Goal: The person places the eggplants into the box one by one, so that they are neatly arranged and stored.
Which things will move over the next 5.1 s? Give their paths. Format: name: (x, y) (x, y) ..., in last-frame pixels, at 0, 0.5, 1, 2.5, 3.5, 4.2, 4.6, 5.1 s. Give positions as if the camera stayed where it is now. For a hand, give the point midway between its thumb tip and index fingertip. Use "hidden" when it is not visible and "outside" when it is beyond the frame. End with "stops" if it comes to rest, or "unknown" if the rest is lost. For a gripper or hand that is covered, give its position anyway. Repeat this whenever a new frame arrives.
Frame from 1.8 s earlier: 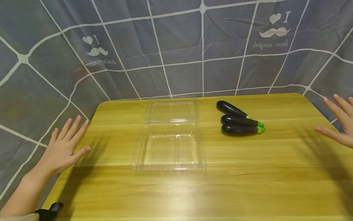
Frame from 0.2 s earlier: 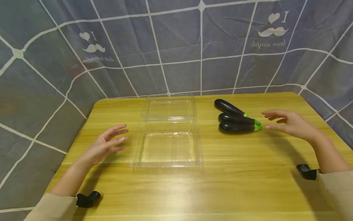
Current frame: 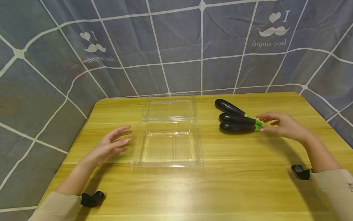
dark purple eggplant with green stem: (239, 128) (239, 128) (239, 128) (234, 127) (226, 122) (217, 121) (207, 122) (197, 122)
left hand: (127, 134) (132, 136) (135, 135) stops
right hand: (257, 124) (251, 127) (250, 129) (244, 131) (237, 126) (229, 123) (219, 124) (209, 124)

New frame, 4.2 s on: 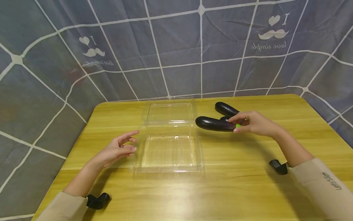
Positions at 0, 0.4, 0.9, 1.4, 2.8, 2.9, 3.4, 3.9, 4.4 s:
dark purple eggplant with green stem: (217, 125) (207, 125) (197, 126) (186, 126) (164, 133) (164, 134) (164, 136) (165, 139) (165, 140)
right hand: (229, 127) (219, 127) (209, 128) (197, 127) (173, 134) (172, 134) (171, 136) stops

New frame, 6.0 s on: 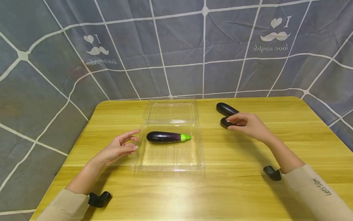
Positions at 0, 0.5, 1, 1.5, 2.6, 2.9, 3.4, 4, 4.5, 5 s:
dark purple eggplant with green stem: (238, 125) (238, 125) (238, 125) (238, 125) (240, 125) (240, 126) (238, 126) (229, 124) (220, 125) (211, 126)
right hand: (226, 124) (244, 122) (252, 121) (252, 121) (250, 126) (250, 128) (249, 128) (241, 127) (232, 127) (223, 128)

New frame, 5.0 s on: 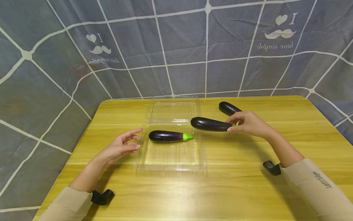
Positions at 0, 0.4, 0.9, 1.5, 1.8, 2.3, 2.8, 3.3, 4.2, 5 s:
dark purple eggplant with green stem: (213, 125) (203, 126) (188, 131) (173, 137) (169, 140) (167, 143) (168, 145) stops
right hand: (225, 127) (216, 128) (199, 131) (184, 136) (180, 138) (177, 142) (177, 144) (177, 146) (183, 139) (220, 122)

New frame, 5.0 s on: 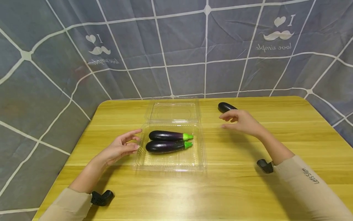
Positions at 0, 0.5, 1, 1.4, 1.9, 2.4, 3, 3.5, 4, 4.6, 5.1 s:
dark purple eggplant with green stem: (232, 109) (232, 109) (232, 109) (232, 109) (235, 112) (233, 114) (231, 111) (227, 110) (218, 113) (204, 119) (192, 126)
right hand: (219, 123) (237, 118) (246, 115) (244, 115) (243, 117) (241, 118) (240, 115) (237, 114) (229, 117) (217, 122) (204, 128)

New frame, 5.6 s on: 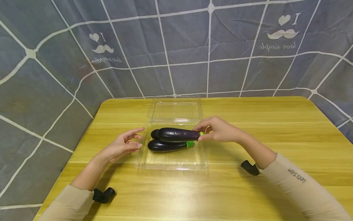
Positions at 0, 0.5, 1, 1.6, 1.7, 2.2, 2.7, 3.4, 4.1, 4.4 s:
dark purple eggplant with green stem: (181, 135) (172, 144) (169, 150) (168, 154) stops
right hand: (194, 137) (185, 144) (182, 149) (180, 153) (180, 153) (179, 154) (178, 154) (182, 146) (194, 127) (198, 119)

